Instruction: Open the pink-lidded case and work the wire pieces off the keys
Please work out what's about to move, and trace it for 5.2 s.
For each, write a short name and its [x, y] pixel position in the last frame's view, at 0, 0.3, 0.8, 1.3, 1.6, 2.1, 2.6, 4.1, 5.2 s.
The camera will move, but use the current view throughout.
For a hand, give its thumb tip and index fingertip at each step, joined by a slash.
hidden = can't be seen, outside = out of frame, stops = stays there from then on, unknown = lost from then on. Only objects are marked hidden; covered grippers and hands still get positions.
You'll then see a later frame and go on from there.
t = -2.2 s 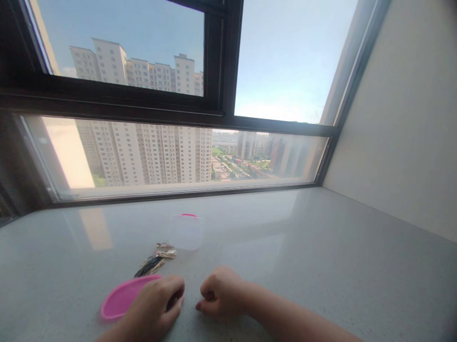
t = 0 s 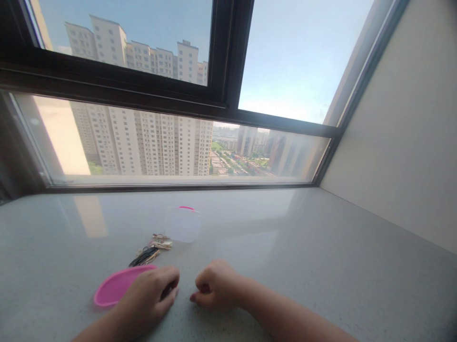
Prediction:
pink oval lid: [124, 286] [124, 286] [124, 286] [124, 286] [124, 286] [124, 286] [133, 286] [143, 293] [143, 294]
black hair clips: [144, 256] [144, 256] [144, 256] [144, 256] [144, 256] [144, 256] [147, 256] [155, 257] [154, 256]
cream hair clips: [163, 244] [163, 244] [163, 244] [163, 244] [163, 244] [163, 244] [163, 245] [166, 251] [168, 256]
left hand: [175, 289]/[172, 298] [175, 287]/[172, 296] [175, 288]/[172, 298] [173, 286]/[172, 296] [169, 262]/[162, 273] [134, 238]/[136, 231] [151, 241]/[152, 229] [165, 255]/[168, 243] [164, 252]/[167, 245]

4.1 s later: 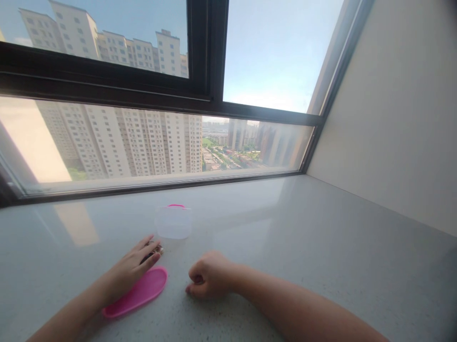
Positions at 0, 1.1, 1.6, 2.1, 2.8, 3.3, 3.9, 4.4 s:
pink oval lid: [137, 293] [138, 294] [150, 302] [155, 306] [171, 318] [180, 318] [175, 322] [175, 322]
clear plastic case with pink handle: [174, 222] [174, 222] [174, 222] [174, 222] [174, 222] [174, 222] [174, 222] [187, 227]
black hair clips: [147, 256] [146, 256] [153, 270] [160, 273] hidden hidden [179, 294] [180, 294]
cream hair clips: [159, 250] [161, 253] [175, 262] [181, 268] [195, 274] hidden hidden hidden
left hand: [159, 254]/[161, 242] [158, 251]/[160, 244] [167, 248]/[177, 248] [167, 250]/[173, 241] [191, 274]/[204, 263] [197, 274]/[204, 275] [166, 245]/[165, 225] [179, 254]/[181, 231]
right hand: [190, 293]/[202, 286] [191, 294]/[203, 287] [192, 292]/[202, 288] [193, 291]/[203, 289] [196, 261]/[196, 253] [184, 279]/[178, 261] [180, 322]/[164, 279] [186, 304]/[168, 285]

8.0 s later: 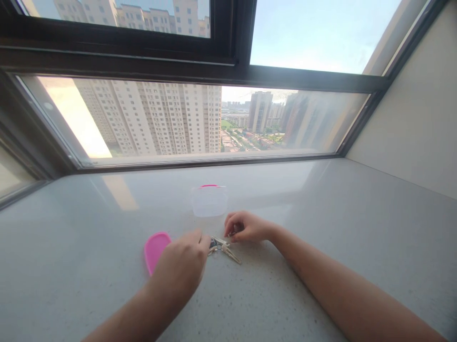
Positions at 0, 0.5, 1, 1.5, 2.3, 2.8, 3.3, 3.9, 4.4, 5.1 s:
brown wire rabbit clip: hidden hidden [203, 238] [202, 232] [201, 228] [195, 220] [196, 222] [204, 230] [207, 232] [197, 227]
brown wire rabbit clip: [235, 231] [238, 233] [230, 235] [240, 267] [226, 252] [220, 245] [220, 224] [220, 217] [230, 215] [223, 223]
left hand: [202, 249]/[204, 256] [211, 253]/[215, 258] [207, 234]/[206, 239] [195, 231]/[202, 230] [204, 230]/[202, 224] [201, 224]/[195, 223] [204, 227]/[202, 226] [215, 235]/[212, 225] [217, 239]/[218, 226] [204, 230]/[208, 223]
right hand: [231, 244]/[227, 239] [230, 230]/[229, 224] [231, 231]/[232, 223] [233, 264]/[234, 274] outside [214, 247]/[212, 248] [219, 223]/[218, 223] [224, 220]/[224, 220] [228, 220]/[228, 221] [223, 234]/[219, 231]

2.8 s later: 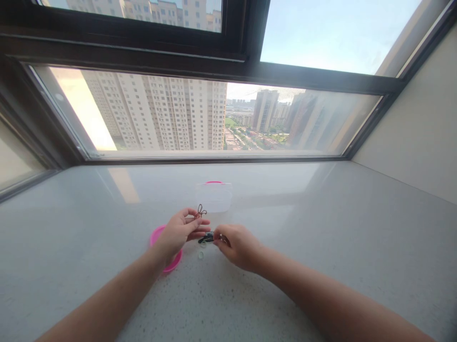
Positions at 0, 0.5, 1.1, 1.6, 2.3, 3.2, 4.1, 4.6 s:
brown wire rabbit clip: [200, 215] [201, 217] [208, 225] [212, 227] [202, 221] [210, 219] [209, 221] [204, 218]
brown wire rabbit clip: [224, 239] [224, 220] [225, 213] [235, 211] [228, 218] [219, 221] stops
left hand: [206, 219]/[199, 218] [208, 222]/[207, 220] [219, 230]/[216, 220] [221, 233]/[222, 221] [209, 224]/[213, 218] [212, 225]/[209, 203] [215, 233]/[207, 207] [211, 227]/[200, 205]
right hand: [217, 242]/[216, 243] [224, 218]/[222, 219] [229, 216]/[228, 216] [232, 216]/[232, 217] [227, 229]/[223, 226] [217, 239]/[217, 207] stops

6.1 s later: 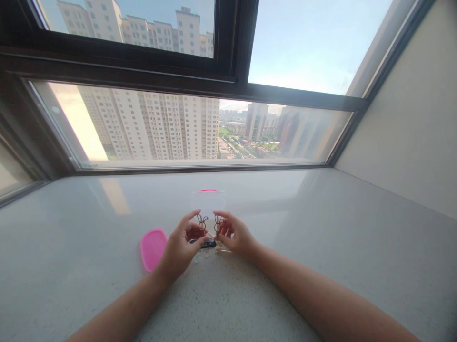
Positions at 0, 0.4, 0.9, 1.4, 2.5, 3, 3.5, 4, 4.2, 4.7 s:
right hand: [218, 238]/[213, 214] [218, 234]/[216, 210] [214, 239]/[214, 212] [215, 238]/[215, 211] [214, 236]/[216, 211] [219, 231]/[217, 210] [220, 230]/[223, 209] [220, 229]/[224, 208] [220, 228]/[225, 208] [217, 235]/[222, 209]

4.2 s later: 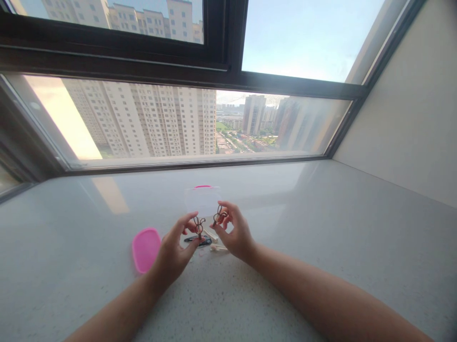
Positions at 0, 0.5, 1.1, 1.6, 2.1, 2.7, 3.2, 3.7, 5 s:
brown wire rabbit clip: [218, 217] [215, 221] [211, 223] [211, 226] [211, 226] [213, 222] stops
right hand: [215, 226]/[219, 205] [211, 233]/[216, 206] [210, 236]/[210, 209] [210, 238]/[208, 211] [208, 242]/[207, 214] [208, 237]/[211, 208] stops

